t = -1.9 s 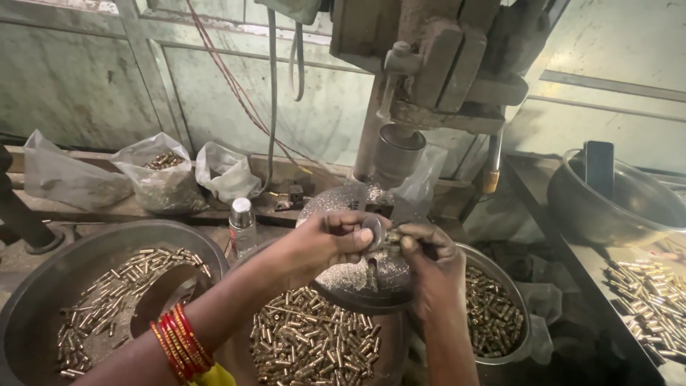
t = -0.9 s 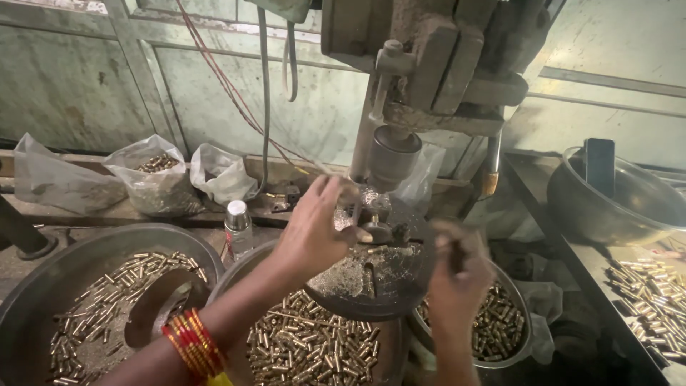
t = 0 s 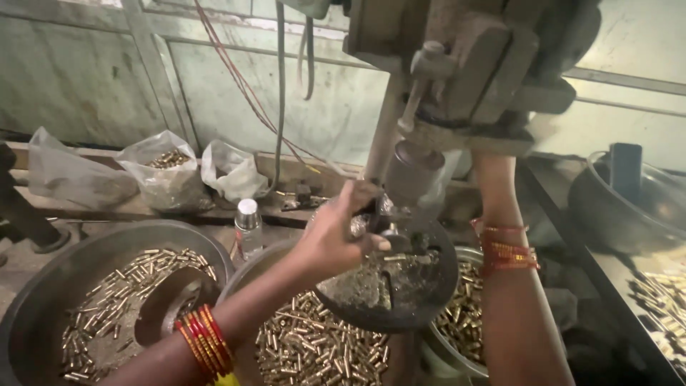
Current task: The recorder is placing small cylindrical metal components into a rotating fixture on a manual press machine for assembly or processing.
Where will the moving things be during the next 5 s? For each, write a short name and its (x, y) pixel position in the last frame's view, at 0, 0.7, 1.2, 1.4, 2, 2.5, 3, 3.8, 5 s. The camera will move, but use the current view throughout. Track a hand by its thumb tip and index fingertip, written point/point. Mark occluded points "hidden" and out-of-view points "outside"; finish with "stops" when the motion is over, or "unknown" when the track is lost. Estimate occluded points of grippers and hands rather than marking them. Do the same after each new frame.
round metal holder jig: (394, 242) (394, 245) (369, 252) (366, 248) (382, 244) (383, 259) (392, 240) (387, 239) (390, 256)
small brass cylinder: hidden hidden hidden (455, 249) (405, 248) (404, 257) (390, 225) (386, 224) hidden
left hand: (379, 245)/(368, 192) (395, 253)/(402, 231) (372, 263)/(376, 239) (371, 257)/(377, 240) (375, 247)/(387, 247) (382, 268)/(395, 249) (382, 250)/(388, 232) (370, 241)/(370, 183) (395, 266)/(401, 252)
right hand: (481, 128)/(484, 112) (437, 279)/(440, 276) (471, 272)/(471, 260) (463, 258)/(465, 245) (420, 249)/(418, 240) (412, 248)/(407, 243) (416, 250)/(414, 235) (479, 128)/(486, 112) (445, 280)/(439, 277)

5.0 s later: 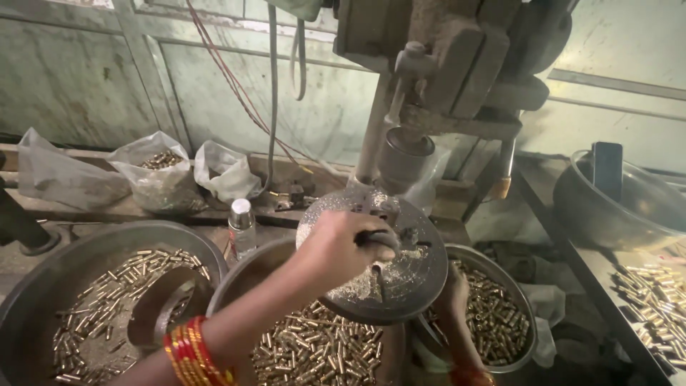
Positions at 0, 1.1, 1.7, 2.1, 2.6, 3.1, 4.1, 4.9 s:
round metal holder jig: (383, 242) (361, 226) (376, 236) (382, 227) (385, 229) (383, 229) (367, 241) (365, 230)
left hand: (387, 252)/(393, 239) (356, 237)/(370, 218) (367, 243)/(377, 223) (369, 228)/(361, 192) (375, 231)/(366, 176) (365, 232)/(354, 181) (372, 254)/(377, 237) (359, 239)/(371, 236)
right hand: (436, 270)/(430, 267) (411, 231)/(408, 223) (401, 246)/(396, 232) (417, 244)/(422, 225) (474, 138)/(483, 126) (466, 121)/(472, 105) (437, 273)/(436, 268) (397, 249)/(407, 231)

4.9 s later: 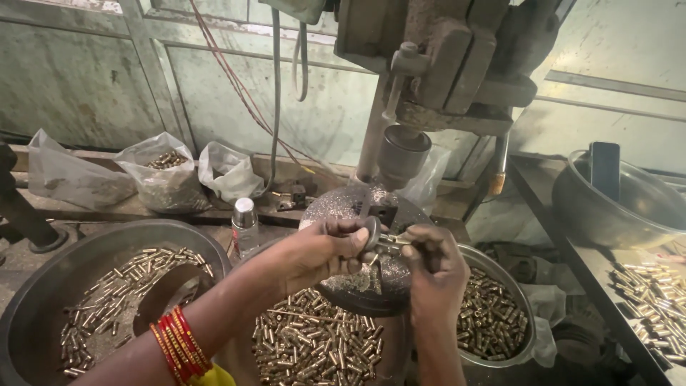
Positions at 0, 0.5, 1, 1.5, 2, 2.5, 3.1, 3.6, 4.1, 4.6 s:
round metal holder jig: (370, 233) (374, 228) (382, 231) (384, 231) (384, 232) (387, 237) (360, 244) (370, 240) (346, 210) (371, 232)
small brass cylinder: (391, 240) (383, 216) (381, 218) (383, 217) hidden hidden hidden hidden hidden hidden
small brass cylinder: hidden hidden hidden hidden hidden hidden hidden (390, 243) (363, 202) (379, 218)
left hand: (363, 241)/(376, 238) (370, 237)/(377, 217) (372, 230)/(360, 184) (377, 233)/(369, 181) (370, 236)/(362, 198) (390, 243)/(394, 222) (362, 251)/(366, 227) (367, 241)/(382, 232) (350, 217)/(356, 197) (366, 240)/(375, 218)
right hand: (401, 251)/(410, 233) (404, 247)/(408, 226) (458, 217)/(488, 194) (474, 147)/(472, 121) (469, 151)/(473, 132) (440, 283)/(440, 289) (458, 268)/(461, 256) (396, 247)/(399, 234) (387, 262)/(375, 235) (404, 269)/(389, 238)

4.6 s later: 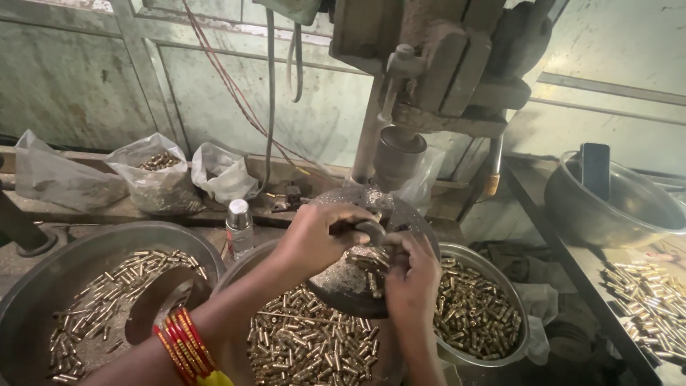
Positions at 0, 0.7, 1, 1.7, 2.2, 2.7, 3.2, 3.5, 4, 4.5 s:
round metal holder jig: (370, 232) (382, 232) (383, 233) (381, 235) (382, 239) (348, 239) (381, 247) (376, 252) (379, 234) (380, 235)
press lever with orange tip: (491, 184) (491, 184) (481, 160) (494, 174) (492, 186) stops
small brass cylinder: hidden hidden hidden hidden hidden (459, 264) (403, 251) (394, 252) (379, 219) (379, 221)
left hand: (365, 240)/(374, 218) (370, 232)/(358, 176) (377, 236)/(364, 178) (368, 236)/(362, 200) (386, 245)/(391, 226) (354, 246)/(356, 227) (380, 250)/(395, 236) (371, 256)/(384, 241) (373, 244)/(379, 228) (370, 237)/(359, 175)
right hand: (402, 268)/(387, 237) (463, 210)/(495, 187) (470, 153)/(474, 137) (468, 181)/(476, 163) (418, 281)/(423, 274) (458, 270)/(452, 265) (413, 248)/(409, 242) (404, 244)/(399, 238) (410, 247)/(406, 236) (484, 177)/(509, 142)

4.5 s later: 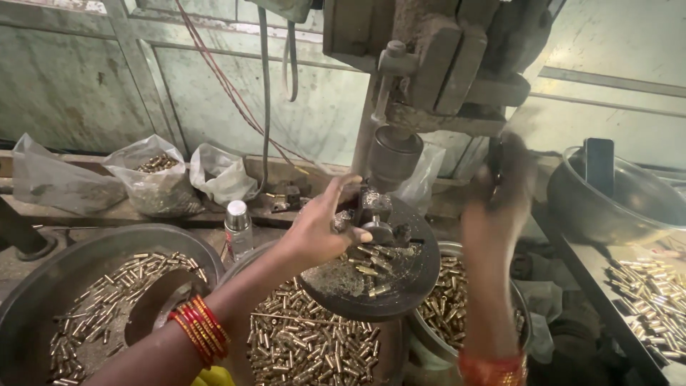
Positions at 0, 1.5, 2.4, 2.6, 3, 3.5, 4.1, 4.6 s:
small brass cylinder: hidden hidden (395, 242) (389, 247) (374, 220) stops
left hand: (368, 237)/(356, 173) (385, 248)/(390, 225) (369, 242)/(382, 230) (367, 242)/(382, 234) (360, 243)/(368, 223) (363, 234)/(353, 177) (368, 233)/(361, 179) (370, 235)/(356, 186)
right hand: (482, 174)/(508, 138) (433, 258)/(424, 262) (406, 248)/(408, 236) (395, 249)/(398, 237) (402, 245)/(402, 229) (474, 213)/(498, 180) (467, 150)/(473, 127) (460, 126)/(457, 114)

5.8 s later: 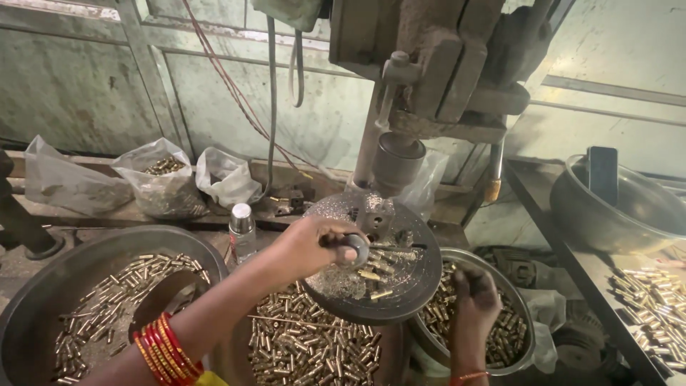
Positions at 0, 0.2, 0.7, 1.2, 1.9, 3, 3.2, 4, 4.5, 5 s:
round metal holder jig: (354, 250) (352, 244) (354, 240) (352, 238) (351, 234) (372, 239) (375, 241) (382, 243) stops
small brass cylinder: (452, 269) (434, 253) hidden hidden hidden hidden hidden hidden hidden hidden
left hand: (356, 261)/(366, 238) (354, 250)/(361, 234) (355, 244)/(363, 236) (350, 243)/(359, 230) (350, 235)/(358, 223) (370, 248)/(371, 225) (369, 250)/(376, 229) (375, 247)/(358, 182) (375, 251)/(366, 186) (380, 248)/(372, 187)
right hand: (457, 274)/(458, 267) (444, 262)/(446, 250) (393, 256)/(388, 238) (383, 257)/(371, 232) (400, 247)/(395, 231) (405, 252)/(407, 231) (407, 257)/(407, 236) stops

